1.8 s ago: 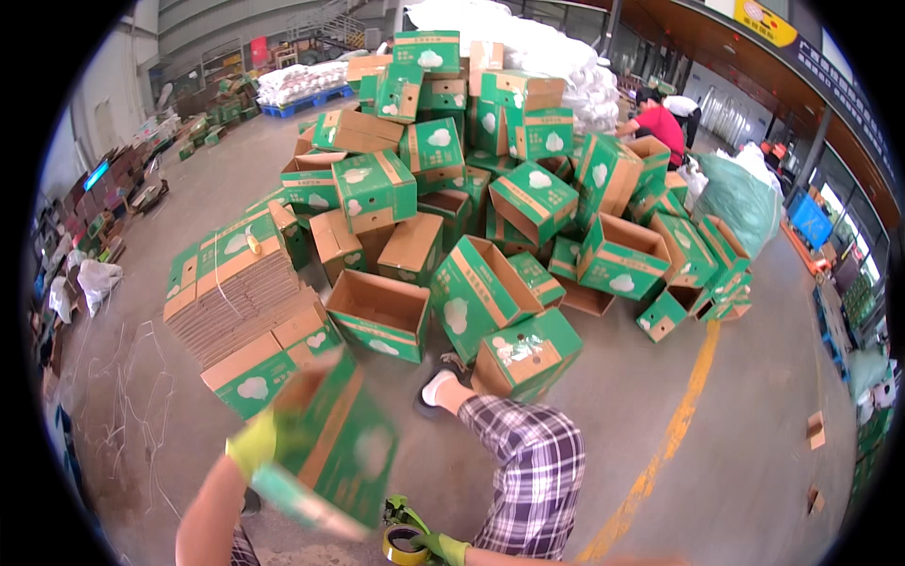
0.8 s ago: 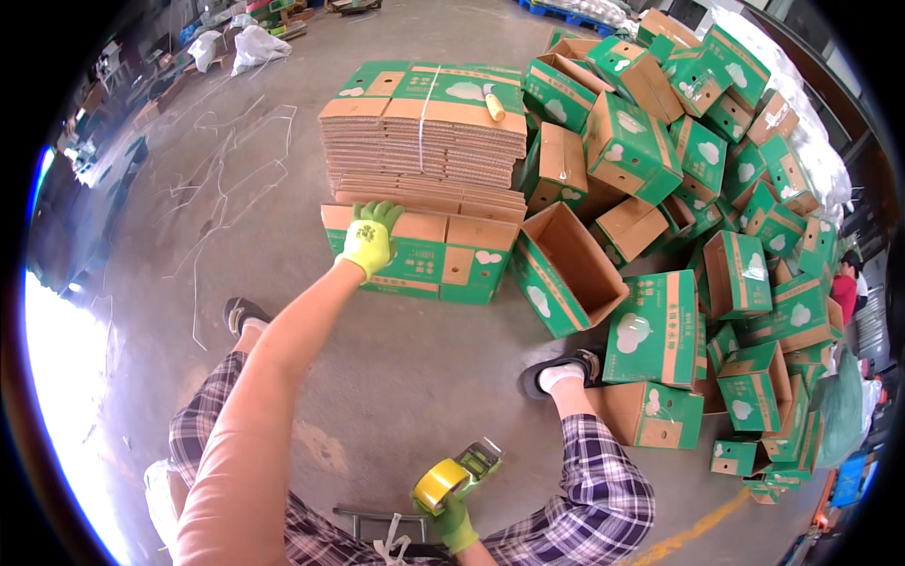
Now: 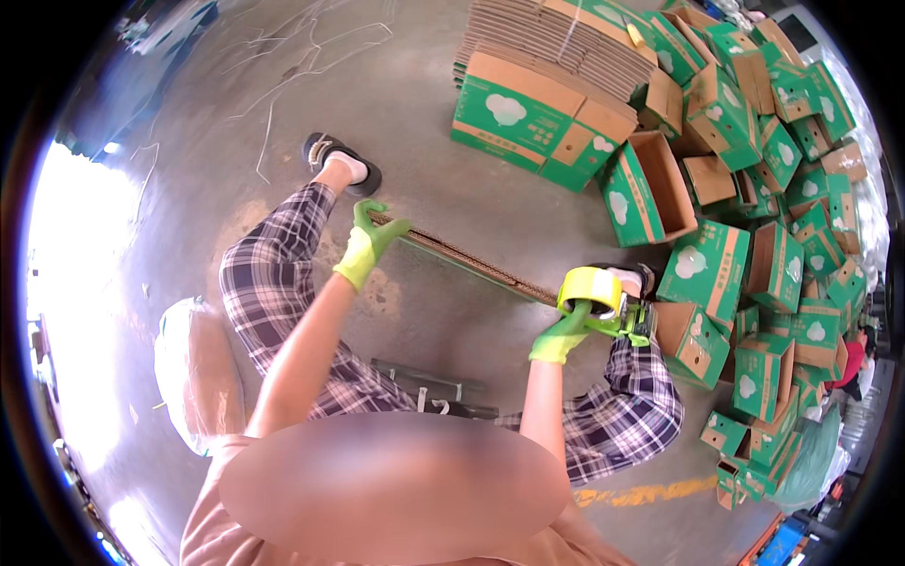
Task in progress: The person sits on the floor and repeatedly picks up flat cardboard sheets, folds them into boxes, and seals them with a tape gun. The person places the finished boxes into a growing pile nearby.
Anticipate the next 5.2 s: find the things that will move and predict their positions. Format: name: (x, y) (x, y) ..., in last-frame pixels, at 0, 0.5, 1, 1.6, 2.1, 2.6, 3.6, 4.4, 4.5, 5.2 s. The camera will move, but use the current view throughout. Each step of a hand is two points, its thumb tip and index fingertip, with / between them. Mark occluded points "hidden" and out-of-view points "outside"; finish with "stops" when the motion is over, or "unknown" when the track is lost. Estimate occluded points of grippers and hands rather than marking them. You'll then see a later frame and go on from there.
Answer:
green tape gun with yellow tape roll: (605, 301) (587, 331) (506, 320) (576, 208) (520, 288) (403, 198) (568, 245) (550, 283) (558, 288) (463, 236)
green and brown cardboard box: (467, 265) (441, 268) (445, 291) (461, 277) (459, 291) (466, 300) (471, 274) (469, 275) (474, 274) (486, 289)
left hand: (408, 224)/(378, 207) (398, 213)/(364, 197) (406, 295)/(399, 287) (433, 262)/(408, 211) (459, 258)/(449, 213) (461, 342)/(479, 303) (462, 320)/(455, 302) (459, 305)/(448, 283) (461, 319)/(452, 292) (457, 335)/(463, 304)
right hand: (584, 297)/(591, 293) (561, 328)/(560, 316) (516, 295)/(520, 287) (553, 229)/(552, 228) (511, 309)/(532, 289) (424, 215)/(411, 196) (557, 244)/(561, 239) (579, 287)/(569, 271) (590, 300)/(577, 285) (449, 234)/(462, 232)

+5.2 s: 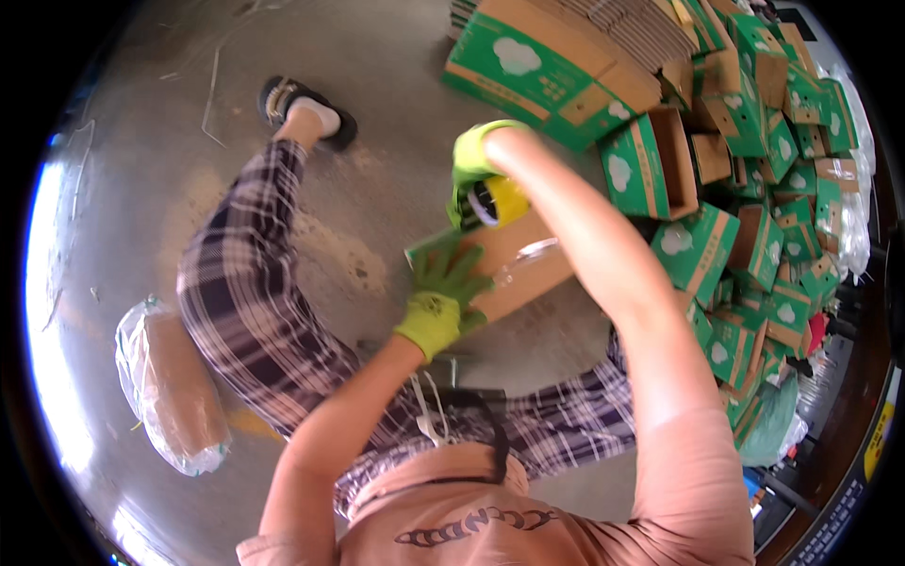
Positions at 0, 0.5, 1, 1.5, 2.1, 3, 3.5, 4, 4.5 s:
green tape gun with yellow tape roll: (488, 202) (496, 303) (796, 386) (717, 379) (621, 283) (490, 273) (552, 173) (535, 252) (405, 156)
green and brown cardboard box: (506, 263) (527, 258) (859, 276) (870, 311) (829, 339) (743, 378) (743, 378) hidden hidden
green and brown cardboard box: (549, 74) (549, 74) (549, 74) (557, 92) (506, 255) (421, 229) (424, 259) (472, 266) (479, 278)
left hand: (478, 318)/(489, 285) (471, 279)/(483, 234) (714, 333)/(757, 309) (557, 82)/(573, 56) (488, 241)/(492, 222) (397, 243)/(393, 233) (402, 229)/(398, 173) (458, 232)/(451, 171) (481, 317)/(497, 282)
right hand: (473, 199)/(485, 196) (502, 313)/(510, 308) (789, 387)/(792, 373) (707, 372)/(710, 347) (616, 283)/(613, 276) (512, 279)/(526, 266) (540, 208)/(537, 196) (519, 283)/(539, 261) (435, 189)/(426, 162)

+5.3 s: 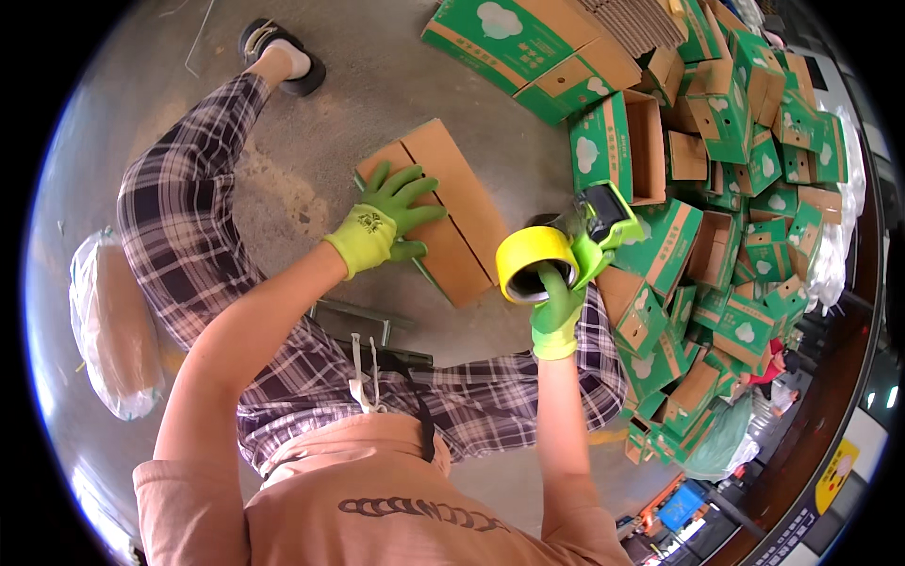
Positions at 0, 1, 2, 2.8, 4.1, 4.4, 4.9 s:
green tape gun with yellow tape roll: (568, 245) (510, 244) (544, 293) (562, 314) (487, 279) (513, 273) (520, 277)
left hand: (417, 250)/(442, 214) (474, 221)/(480, 223) (468, 248)/(465, 236) (509, 284)/(514, 274) (430, 183)/(421, 146) (458, 207)/(459, 191) (502, 278)/(502, 274)
right hand: (542, 268)/(562, 243) (503, 259)/(530, 236) (523, 292)/(547, 272) (530, 298)/(537, 283) (501, 275)/(517, 262) (500, 269)/(521, 257) (489, 275)/(522, 260)

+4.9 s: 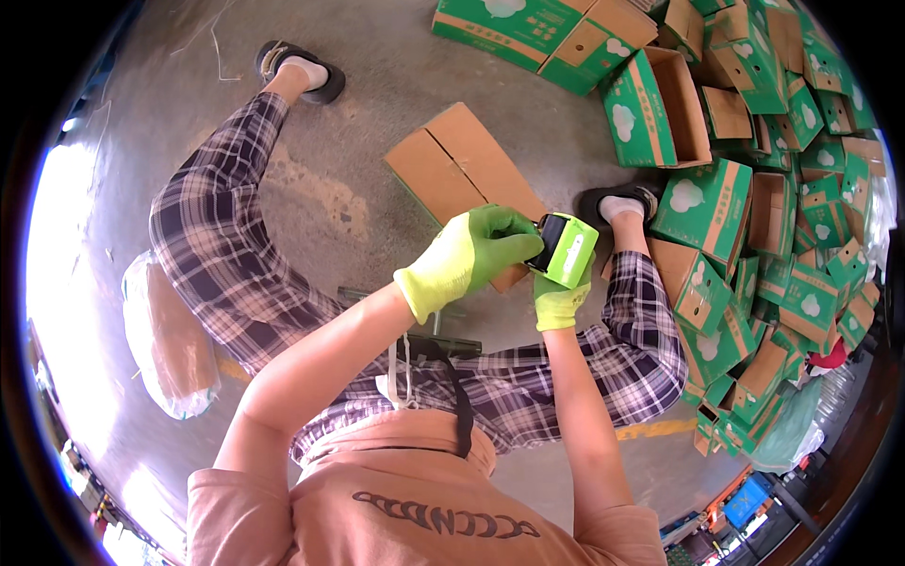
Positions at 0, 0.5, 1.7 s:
green tape gun with yellow tape roll: (560, 250) (508, 198) (481, 216)
left hand: (528, 248)/(530, 245) (469, 162)/(482, 170) (451, 50)/(437, 49)
right hand: (527, 252)/(559, 231) (517, 232)/(529, 194) (476, 265)/(497, 223)

